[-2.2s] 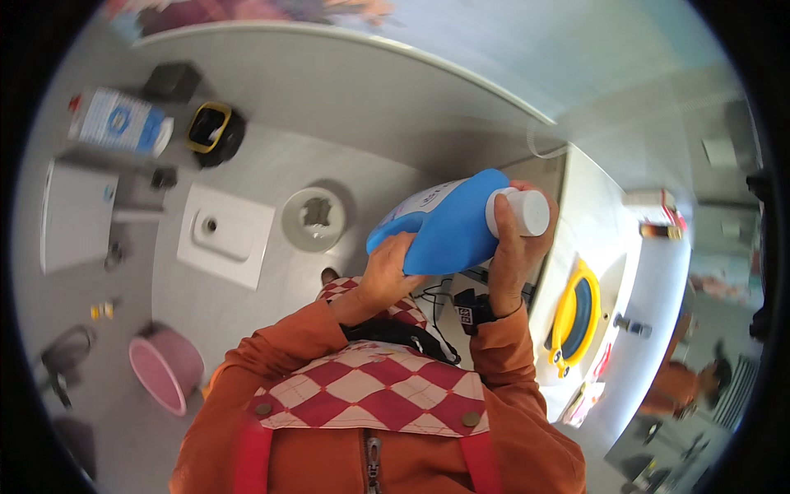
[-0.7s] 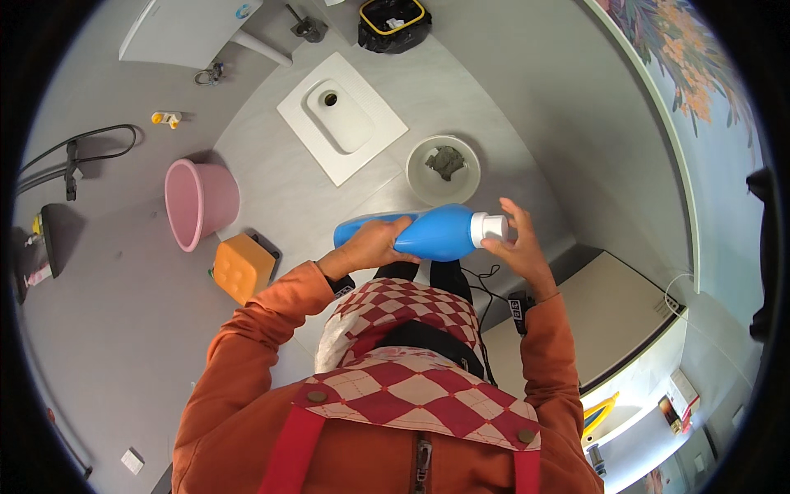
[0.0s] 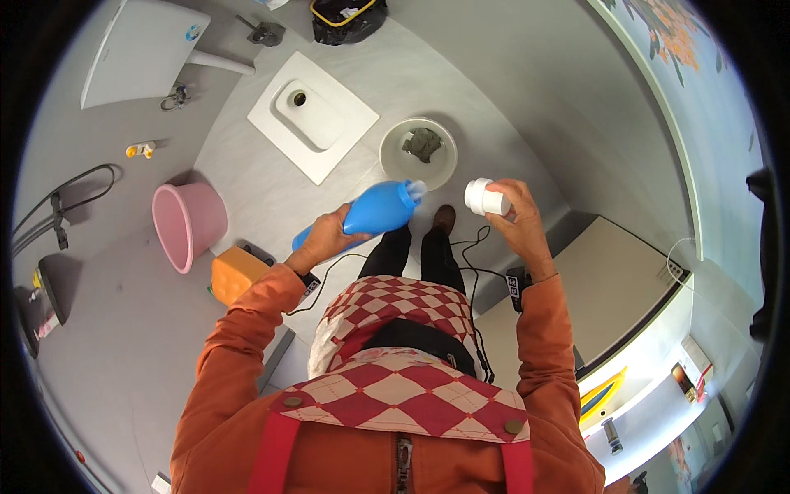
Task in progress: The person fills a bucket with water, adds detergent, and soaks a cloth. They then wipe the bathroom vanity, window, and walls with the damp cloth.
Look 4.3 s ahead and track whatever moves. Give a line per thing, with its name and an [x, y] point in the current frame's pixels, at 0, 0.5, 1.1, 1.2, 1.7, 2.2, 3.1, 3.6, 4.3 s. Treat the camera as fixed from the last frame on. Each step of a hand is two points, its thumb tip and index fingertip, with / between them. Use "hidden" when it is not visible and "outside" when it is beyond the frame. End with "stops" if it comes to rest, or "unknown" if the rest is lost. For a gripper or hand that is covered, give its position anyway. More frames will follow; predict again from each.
blue detergent bottle: [368, 212] [373, 189] [369, 188] [369, 188] [364, 190] [366, 188] [370, 186] [371, 184] [376, 173]
white bottle cap: [486, 198] [495, 227] [503, 229] [502, 229] [502, 230] [501, 232] [491, 232] [474, 238] [476, 246]
left hand: [367, 239]/[356, 214] [379, 203]/[359, 186] [375, 201]/[357, 187] [375, 201]/[357, 188] [373, 201]/[355, 186] [373, 199]/[357, 184] [371, 203]/[355, 190] [376, 198]/[362, 186] [379, 187]/[366, 174]
right hand: [491, 216]/[491, 189] [495, 246]/[502, 220] [504, 246]/[512, 222] [502, 246]/[511, 222] unknown

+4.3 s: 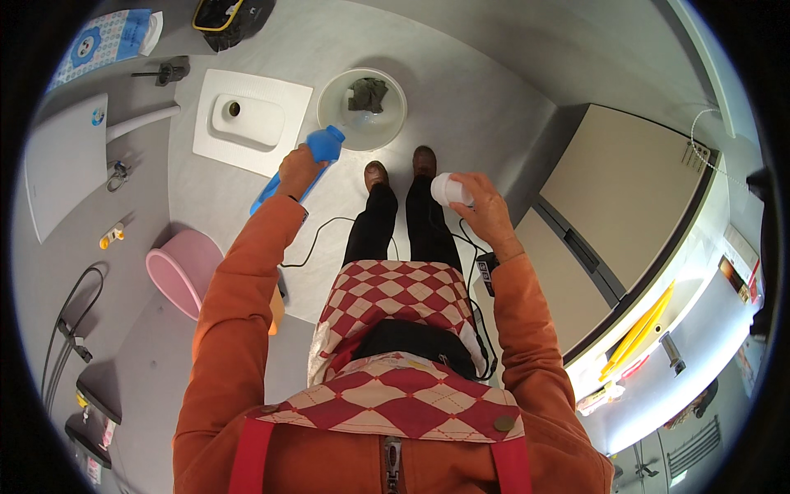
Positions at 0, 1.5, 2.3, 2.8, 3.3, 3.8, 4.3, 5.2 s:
blue detergent bottle: [316, 152] [321, 164] [319, 200] [316, 223] [337, 230] [346, 214] [337, 226] [695, 303]
white bottle cap: [451, 190] [428, 191] [343, 186] [361, 243] [410, 294] [436, 282] [482, 336] [725, 402]
left hand: [325, 164]/[306, 157] [326, 180]/[306, 172] [306, 237]/[299, 233] [303, 286]/[289, 279] [318, 311]/[306, 294] [321, 304]/[305, 289] [322, 346]/[292, 317] [665, 388]/[705, 356]
right hand: [456, 205]/[457, 178] [434, 204]/[431, 178] [358, 203]/[334, 182] [384, 283]/[363, 234] [414, 344]/[419, 295] [445, 326]/[458, 296] [464, 410]/[516, 376] unknown

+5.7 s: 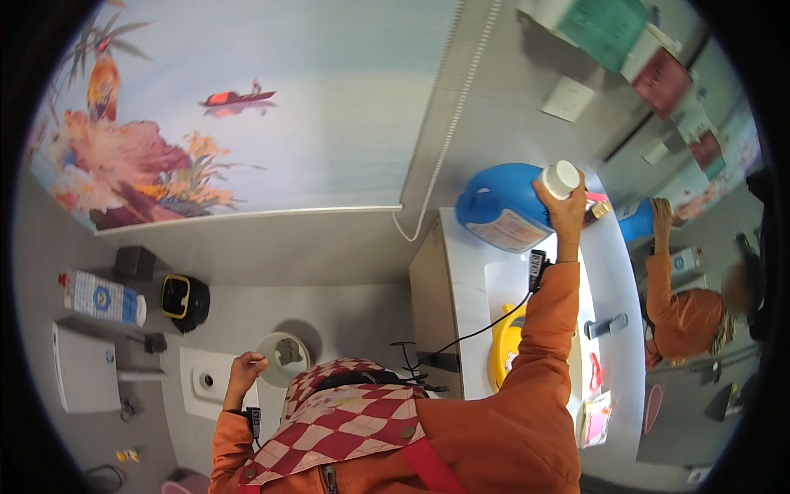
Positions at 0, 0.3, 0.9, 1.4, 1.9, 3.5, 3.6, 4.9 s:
left hand: [266, 362]/[262, 359] [248, 402]/[249, 404] [263, 467]/[269, 470] outside outside outside outside [270, 430]/[273, 433]
right hand: [535, 183]/[562, 167] [546, 181]/[552, 164] [559, 177]/[572, 172] [401, 391]/[403, 382] [386, 433]/[394, 428] [342, 351]/[345, 353] [329, 347]/[331, 348] [315, 359]/[316, 360]

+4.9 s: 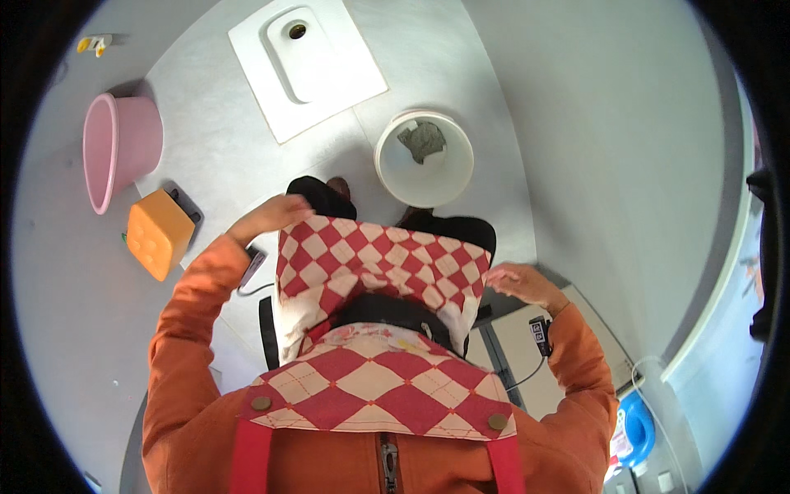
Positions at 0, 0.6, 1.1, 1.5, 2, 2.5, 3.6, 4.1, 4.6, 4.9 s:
gray cloth: [422, 140] [422, 140] [422, 140] [422, 140] [422, 140] [447, 183] [430, 206] [438, 204] [455, 201] [437, 186]
white plastic bucket: [423, 158] [423, 158] [423, 158] [423, 158] [423, 158] [450, 217] [458, 219] [455, 216] [448, 218] [448, 218]
left hand: [306, 214]/[300, 214] [281, 409]/[285, 411] [210, 341]/[218, 343] [216, 187]/[222, 188] [389, 185]/[385, 180] [414, 189]/[402, 180] [424, 179]/[420, 168] [423, 180]/[420, 164] [451, 233]/[457, 200] [433, 214]/[437, 200]
right hand: [493, 286]/[487, 280] [466, 441]/[457, 430] [480, 377]/[479, 360] [538, 318]/[535, 307] [473, 219]/[471, 216] [457, 193]/[449, 182] [439, 201]/[435, 185] [451, 210]/[460, 212] [468, 246]/[477, 243] [471, 217]/[467, 206]

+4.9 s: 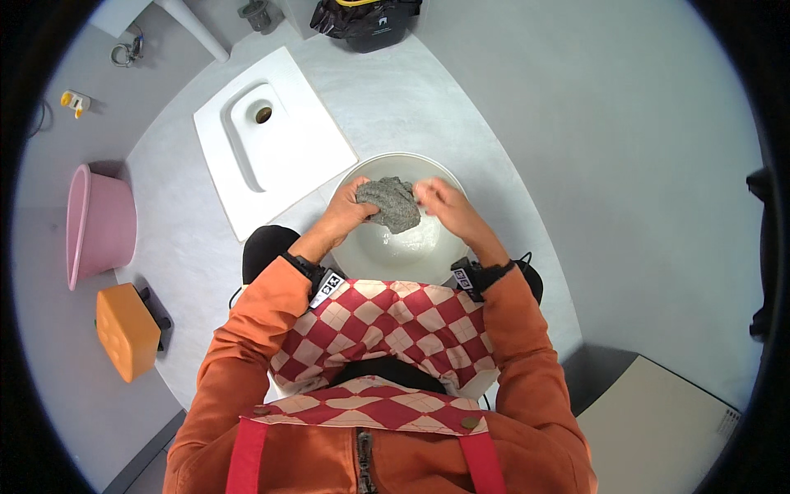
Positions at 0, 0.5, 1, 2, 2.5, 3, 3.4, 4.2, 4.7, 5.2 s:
gray cloth: [390, 203] [402, 204] [405, 207] [398, 198] [402, 197] [399, 183] [398, 174] [430, 191] [424, 201] [381, 218]
white plastic bucket: [397, 220] [397, 220] [397, 220] [397, 220] [397, 220] [397, 220] [397, 220] [397, 220] [393, 219] [380, 179]
left hand: [379, 207]/[381, 192] [384, 217]/[403, 180] [396, 208]/[422, 189] [400, 176]/[394, 189] [397, 170]/[403, 204] [390, 180]/[391, 185] [397, 169]/[401, 179] [420, 216]/[420, 190] [351, 214]/[338, 208] [322, 208]/[317, 213]
right hand: [420, 191]/[417, 190] [404, 197]/[387, 192] [395, 223]/[394, 212] [400, 186]/[409, 171] [398, 186]/[406, 172] [403, 190]/[418, 162] [407, 192]/[410, 166] [440, 165]/[422, 162] [432, 190]/[419, 180] [405, 207]/[393, 197]

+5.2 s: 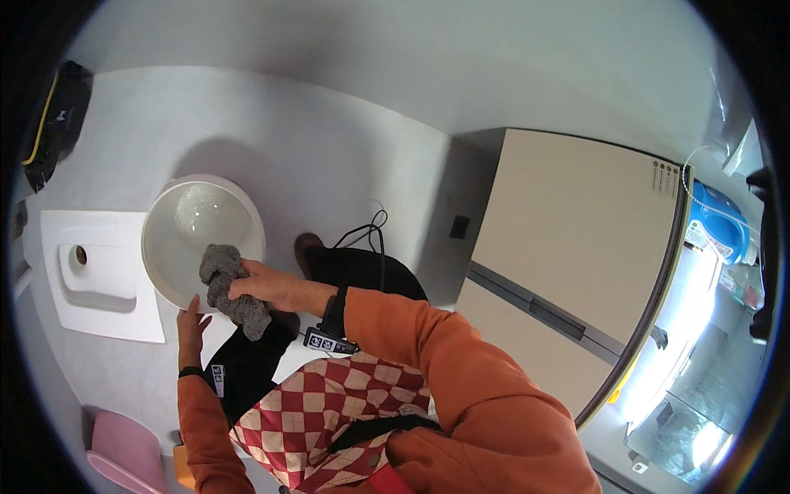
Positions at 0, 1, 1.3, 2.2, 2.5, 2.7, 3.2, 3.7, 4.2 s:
gray cloth: [231, 289] [408, 205] [433, 227] [449, 226] [431, 238] [436, 166] [437, 262] [492, 279] [531, 73]
white plastic bucket: [202, 242] [211, 167] stops
left hand: [196, 297]/[198, 294] [247, 393]/[256, 400] [238, 394]/[245, 393] [212, 311]/[216, 311] [207, 312]/[211, 313] [200, 304]/[203, 305] [205, 295]/[208, 292] [198, 303]/[202, 298] [191, 301]/[194, 296]
right hand: [231, 291]/[218, 276] [426, 209]/[425, 196] [465, 227]/[465, 217] [447, 256]/[440, 246] [431, 252]/[428, 248] [430, 206]/[425, 199] [437, 289]/[430, 278] [488, 300]/[476, 277] [519, 100]/[514, 61]

